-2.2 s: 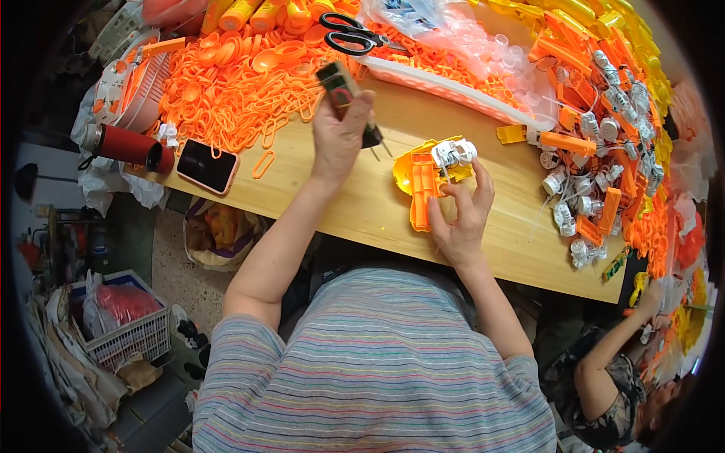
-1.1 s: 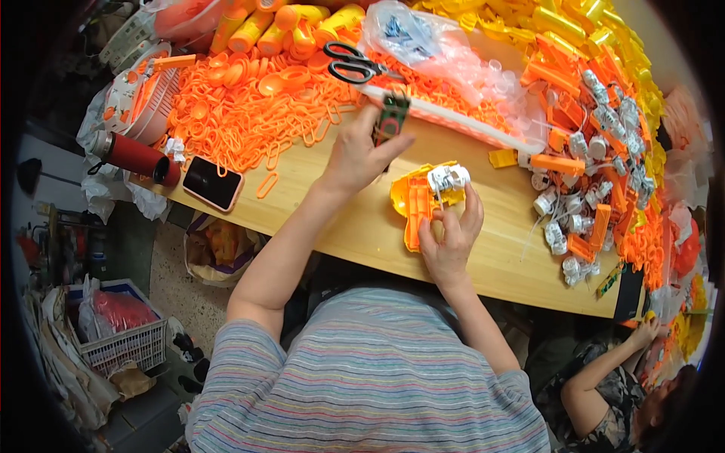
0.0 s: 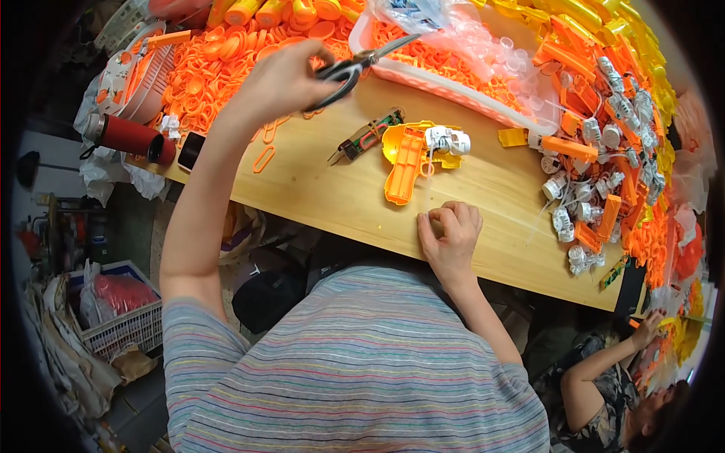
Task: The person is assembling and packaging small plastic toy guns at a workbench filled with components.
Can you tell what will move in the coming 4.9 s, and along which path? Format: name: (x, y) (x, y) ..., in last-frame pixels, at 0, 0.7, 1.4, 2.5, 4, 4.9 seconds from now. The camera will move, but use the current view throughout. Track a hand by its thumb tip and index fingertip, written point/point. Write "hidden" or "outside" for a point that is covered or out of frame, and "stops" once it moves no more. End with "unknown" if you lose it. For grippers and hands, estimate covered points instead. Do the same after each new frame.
black-handled scissors: (353, 68) (378, 251) (351, 153) (364, 40) stops
small clear plastic cap: hidden hidden hidden (515, 52) (454, 188) (432, 198)
left hand: (340, 97)/(330, 74) (361, 283)/(374, 255) (343, 184)/(351, 142) (411, 216)/(420, 196) (445, 187)/(442, 181) (431, 217)/(443, 187)
right hand: (424, 217)/(433, 218) (418, 230)/(426, 233) (503, 133)/(502, 138) (508, 58)/(513, 55) (461, 198)/(461, 192) (441, 211)/(441, 199)

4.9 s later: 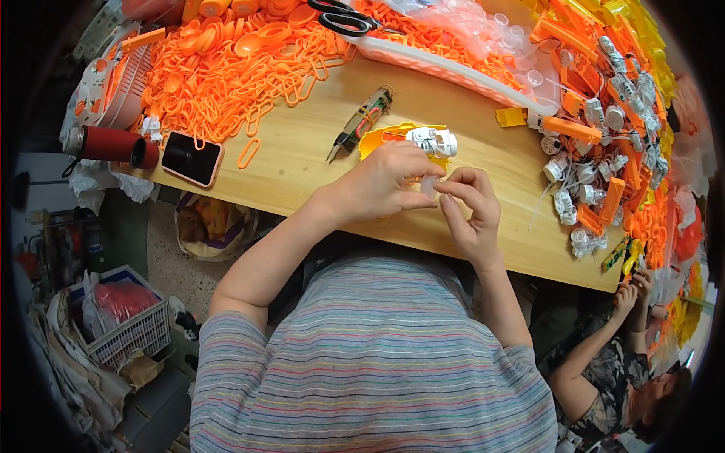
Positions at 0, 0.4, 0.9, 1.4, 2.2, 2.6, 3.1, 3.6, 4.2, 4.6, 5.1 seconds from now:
green battery tester with metal prongs: (361, 122) (361, 122) (361, 122) (361, 122) (361, 122) (361, 122) (361, 122) (368, 108) (371, 108) (278, 121) (351, 175)
partly assembled yellow and orange toy gun: (403, 142) (403, 142) (403, 142) (403, 142) (400, 135) (404, 132) (407, 134) (393, 154) (392, 154) (343, 128) (278, 102)
small clear plastic cap: (429, 185) (430, 182) (430, 179) (431, 177) (423, 169) (435, 161) (435, 162) (431, 162) (431, 164) (385, 139) (316, 103)
left hand: (429, 204)/(441, 172) (427, 201)/(435, 185) (428, 190)/(441, 175) (429, 187)/(441, 165) (415, 181)/(429, 152) (423, 163)/(439, 152) (420, 166)/(431, 158) (374, 116)/(366, 102) (373, 112)/(365, 105) (274, 113)/(296, 103) (362, 191)/(360, 164)
right hand: (440, 197)/(439, 185) (429, 195)/(429, 194) (436, 185)/(442, 185) (457, 188)/(461, 191) (449, 167)/(429, 131) (445, 163)/(425, 127) (445, 162)/(423, 128) (446, 165)/(425, 131) (448, 166)/(418, 139) (402, 137)/(373, 110) (331, 104)/(303, 79)

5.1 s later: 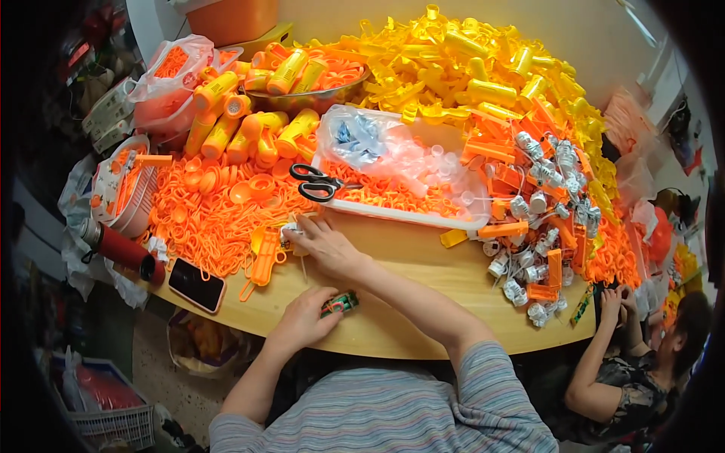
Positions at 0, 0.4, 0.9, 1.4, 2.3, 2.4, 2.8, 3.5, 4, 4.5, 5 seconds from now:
green battery tester with metal prongs: (332, 306) (340, 274) (339, 261) (338, 264) stops
yellow toy gun half shell: hidden hidden hidden (411, 253) (397, 274) stops
white motor unit with tube: hidden hidden hidden hidden (559, 207) (559, 205) (560, 209) (485, 250) (436, 302) (436, 305) (432, 315)
orange battery holder with wires: hidden hidden hidden hidden hidden hidden (556, 224) (434, 260) (377, 287) (380, 343) (394, 328)
left hand: (341, 318)/(338, 297) (343, 285)/(336, 263) (344, 273)/(335, 250) (380, 289)/(367, 247) (400, 325)/(404, 292) (400, 325)/(404, 292) (401, 326)/(403, 292) (447, 271)/(443, 237) (385, 301)/(379, 271) (400, 329)/(409, 329) (410, 335)/(405, 341)
right hand: (311, 249)/(289, 228) (422, 142)/(422, 127) (425, 132)/(429, 119) (450, 253)/(448, 249) (558, 211)/(567, 199) (556, 210)/(566, 199) (561, 210)/(571, 197) (508, 230)/(506, 215) (417, 304)/(428, 282) (456, 272)/(437, 281) (450, 278)/(436, 293)

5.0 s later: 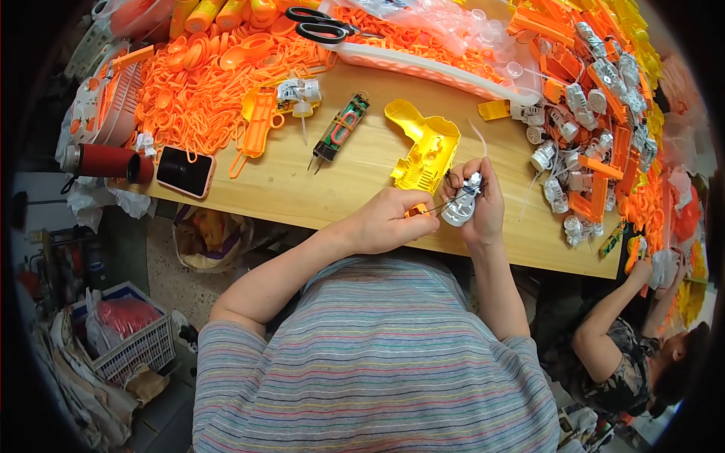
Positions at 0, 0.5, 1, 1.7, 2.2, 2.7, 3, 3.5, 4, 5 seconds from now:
yellow toy gun half shell: (426, 145) (426, 145) (426, 145) (426, 145) (426, 145) (426, 145) (426, 145) (426, 145) (443, 167) (443, 161)
white motor unit with tube: (462, 200) (462, 208) (477, 197) (459, 160) (461, 165) (459, 163) (458, 162) (455, 162) (456, 148) (416, 118)
orange battery holder with wires: (415, 211) (428, 184) (427, 190) hidden hidden hidden hidden hidden (345, 180) (345, 180)
left hand: (434, 222)/(427, 229) (431, 192)/(436, 179) (443, 202)/(441, 195) (420, 150)/(419, 144) (424, 159)/(421, 149) (423, 166)/(418, 161) (419, 159)/(416, 154) (414, 172)/(411, 166) (435, 168)/(459, 135) (428, 126)/(430, 120)
right hand: (488, 158)/(470, 173) (475, 162)/(464, 183) (489, 153)/(472, 169) (460, 127)/(453, 128) (467, 147)/(466, 132) (462, 157)/(467, 132) (460, 154)/(465, 132) (459, 154)/(466, 132) (439, 153)/(473, 114) (426, 182)/(447, 144)

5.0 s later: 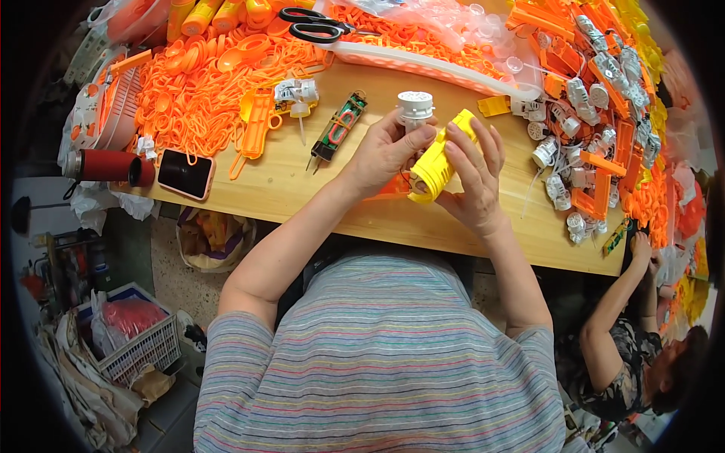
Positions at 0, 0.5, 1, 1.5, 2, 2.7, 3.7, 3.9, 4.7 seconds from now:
yellow toy gun half shell: (441, 159) (450, 184) (440, 192) (451, 172) (449, 176) (446, 172) (446, 198) (460, 178) (442, 149)
white motor unit with tube: (415, 116) (443, 118) (445, 137) (427, 149) (441, 149) (433, 151) (482, 183) (473, 171) (459, 165)
orange battery holder with wires: (391, 187) (391, 187) (391, 187) (391, 187) (391, 187) (391, 187) (391, 187) (372, 157) (362, 144)
left hand: (426, 123)/(429, 117) (454, 137)/(440, 109) (447, 151)/(448, 116) (433, 174)/(439, 136) (431, 169)/(432, 137) (427, 172)/(430, 137) (466, 185)/(487, 154) (455, 171)/(456, 154) (437, 158)/(439, 150)
right hand: (426, 180)/(446, 142) (474, 151)/(469, 124) (433, 176)/(464, 129) (431, 175)/(475, 129) (423, 178)/(463, 126) (415, 186)/(456, 133) (475, 188)/(494, 167) (470, 178)/(483, 161) (452, 167)/(463, 159)

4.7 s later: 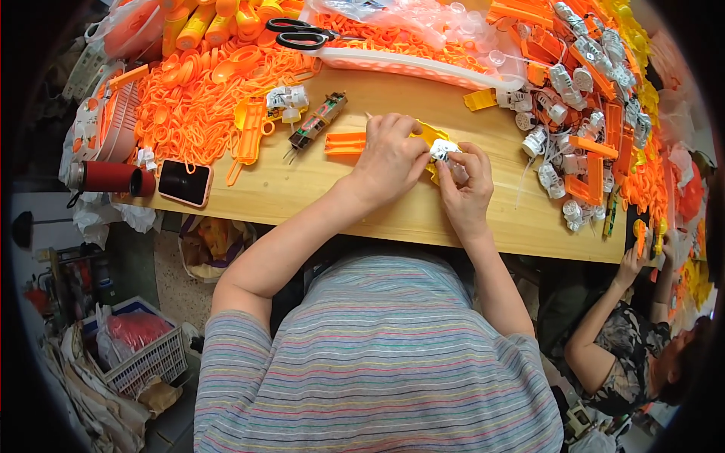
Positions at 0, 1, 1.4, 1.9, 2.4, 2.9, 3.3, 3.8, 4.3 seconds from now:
yellow toy gun half shell: (429, 145) (431, 143) (437, 150) (432, 147) (418, 144) (416, 142) (414, 133) (396, 135) (394, 135)
white motor unit with tube: (449, 160) (456, 162) (451, 161) (451, 162) (436, 158) (435, 159) (432, 149) (428, 145) (428, 143)
orange battery holder with wires: (349, 144) (355, 138) (345, 165) (370, 151) (395, 137) (402, 138) (401, 133) (383, 149) (385, 144)
left hand: (425, 154)/(426, 146) (423, 159)/(429, 149) (431, 148)/(430, 146) (424, 150)/(424, 131) (404, 149)/(402, 122) (406, 148)/(404, 123) (407, 139)/(400, 121) (394, 47)/(387, 48) (393, 47)/(387, 45)
right hand: (442, 163)/(452, 154) (447, 168)/(461, 158) (444, 168)/(457, 157) (441, 170)/(455, 158) (429, 166)/(442, 154) (427, 166)/(441, 155) (426, 161)/(439, 151) (423, 157)/(434, 143) (422, 156)/(435, 141)

